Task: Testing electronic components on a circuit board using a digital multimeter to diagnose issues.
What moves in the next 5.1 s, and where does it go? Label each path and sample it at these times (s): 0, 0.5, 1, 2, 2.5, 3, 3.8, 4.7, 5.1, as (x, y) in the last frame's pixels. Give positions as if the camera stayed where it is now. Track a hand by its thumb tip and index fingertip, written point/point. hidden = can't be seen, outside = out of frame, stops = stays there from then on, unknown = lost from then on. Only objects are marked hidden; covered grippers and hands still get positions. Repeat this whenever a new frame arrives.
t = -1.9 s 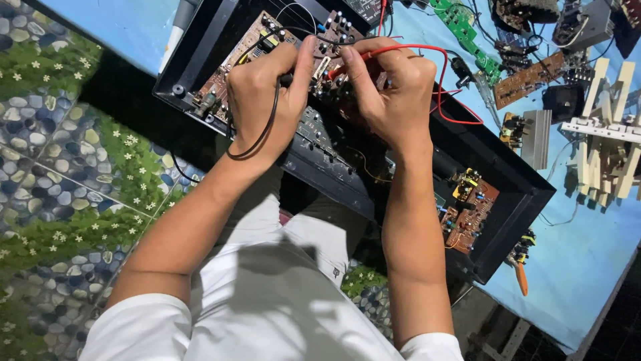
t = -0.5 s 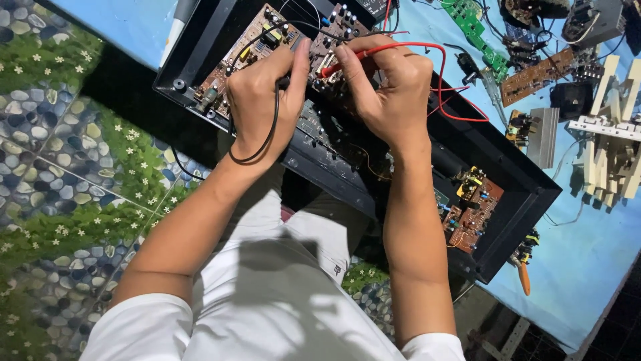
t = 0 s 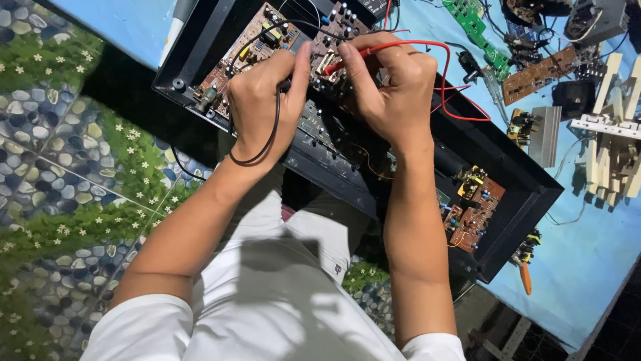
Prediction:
red multimeter probe: (343, 62) (341, 63) (348, 63) (349, 60) (351, 60) (351, 62) (348, 61) (348, 38) (347, 47)
black multimeter probe: (287, 83) (286, 82) (292, 79) (318, 46) (330, 34) (333, 32) (327, 34) (341, 11) (342, 11)
left hand: (305, 49)/(292, 84) (304, 50)/(291, 84) (311, 42)/(299, 77) (333, 24)/(316, 53) (334, 20)/(322, 34) (335, 23)/(326, 27) (337, 23)/(324, 44) (332, 5)/(331, 5) (329, 6)/(328, 18)
right hand: (347, 48)/(350, 51) (346, 49)/(350, 52) (351, 46)/(356, 53) (351, 46)/(357, 53) (351, 44)/(356, 50) (352, 45)/(357, 55) (351, 45)/(356, 49) (347, 24)/(354, 32) (339, 27)/(342, 48)

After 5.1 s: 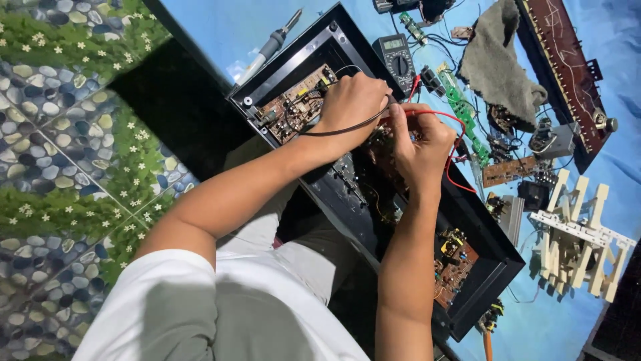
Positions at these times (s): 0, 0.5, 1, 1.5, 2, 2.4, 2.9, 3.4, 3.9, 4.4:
red multimeter probe: (397, 117) (394, 115) (392, 113) (390, 115) (390, 118) (388, 116) (389, 117) (388, 121) (383, 124) (381, 125)
black multimeter probe: (389, 97) (378, 97) (378, 99) (374, 99) (370, 101) (373, 103) (374, 104) (366, 107) (347, 116) (345, 122)
left hand: (381, 93)/(377, 100) (377, 92)/(368, 101) (376, 93)/(367, 103) (377, 91)/(363, 107) (379, 93)/(365, 104) (379, 96)/(366, 105) (382, 97)/(366, 107) (381, 97)/(367, 110) (367, 101)/(350, 119) (365, 104)/(348, 126)

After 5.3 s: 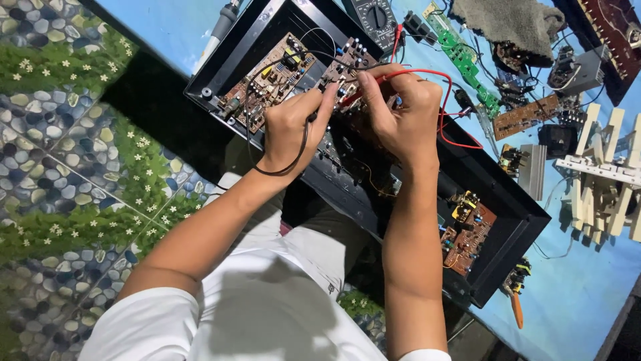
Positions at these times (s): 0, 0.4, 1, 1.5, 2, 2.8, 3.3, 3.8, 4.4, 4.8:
black multimeter probe: (314, 115) (314, 121) (322, 132) (320, 107) (325, 95) (329, 101) stops
left hand: (333, 89)/(321, 114) (334, 92)/(325, 113) (341, 100)/(329, 121) (341, 80)/(328, 102) (346, 67)/(332, 93) (350, 78)/(336, 105) stops

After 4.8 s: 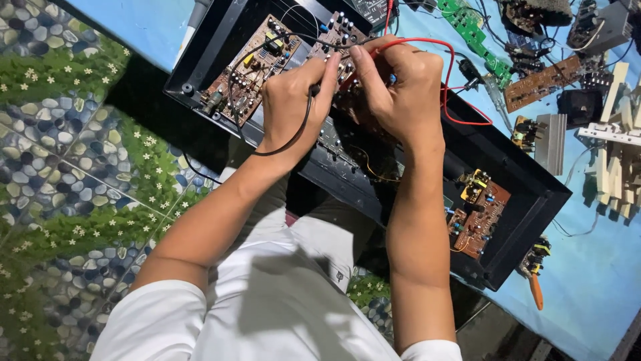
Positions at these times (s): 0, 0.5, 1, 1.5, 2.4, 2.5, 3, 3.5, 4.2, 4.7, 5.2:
red multimeter probe: (358, 69) (358, 72) (356, 74) (356, 75) (377, 67) (378, 66) (385, 60) (382, 72) (374, 74) (382, 69) (371, 75)
black multimeter probe: (316, 88) (313, 88) (311, 86) (310, 88) (312, 96) (313, 94) (314, 94) (314, 101) (319, 106) (314, 98) (318, 96)
left hand: (334, 61)/(322, 89) (332, 60)/(321, 87) (333, 58)/(322, 87) (332, 58)/(319, 89) (335, 65)/(322, 97) (335, 66)/(322, 94) (337, 63)/(328, 92) (338, 75)/(322, 106) (342, 80)/(328, 105) (339, 70)/(324, 100) (341, 71)/(337, 90)
right hand: (358, 52)/(363, 59) (356, 55)/(362, 60) (355, 56)/(361, 62) (357, 56)/(362, 60) (383, 41)/(386, 49) (385, 39)/(388, 46) (396, 33)/(396, 44) (381, 53)/(384, 63) (365, 68)/(373, 76) (386, 46)/(389, 54) (373, 59)/(377, 61)

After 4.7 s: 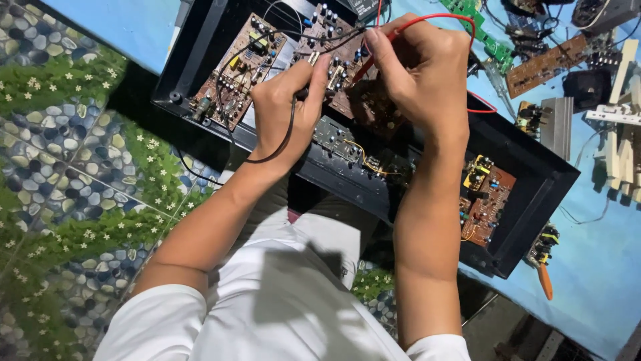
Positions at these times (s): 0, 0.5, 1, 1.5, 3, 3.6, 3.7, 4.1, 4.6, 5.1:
red multimeter probe: (373, 58) (361, 64) (360, 69) (368, 72) stops
black multimeter probe: (303, 92) (308, 90) (319, 99) (324, 105) (327, 104) (324, 113) (324, 113) (325, 110) stops
left hand: (327, 61)/(314, 94) (329, 63)/(327, 82) (335, 69)/(332, 84) (339, 70)/(330, 92) (345, 68)/(338, 88) (342, 74)/(336, 93) stops
right hand: (376, 33)/(380, 41) (362, 48)/(367, 49) (364, 56)/(368, 59) (368, 59)/(374, 62) (368, 60)/(373, 65) (371, 59)/(375, 63) (370, 59)/(375, 64) (369, 61)/(374, 69) (369, 59)/(373, 65) (369, 60)/(373, 63)

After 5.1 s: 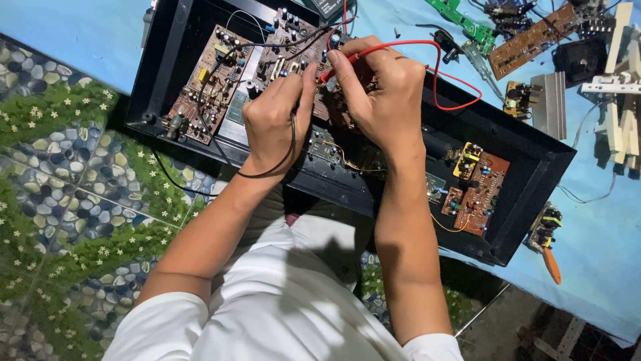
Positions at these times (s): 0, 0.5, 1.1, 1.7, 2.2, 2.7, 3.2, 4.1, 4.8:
black multimeter probe: (295, 108) (293, 104) (298, 94) (286, 103) (290, 102) (292, 103) (293, 103) (293, 100) (295, 88)
left hand: (309, 69)/(305, 93) (308, 64)/(305, 91) (312, 54)/(309, 77) (305, 66)/(300, 95) (307, 64)/(302, 91) (307, 66)/(304, 92) (309, 66)/(307, 89) (311, 63)/(305, 88) (310, 52)/(305, 80)

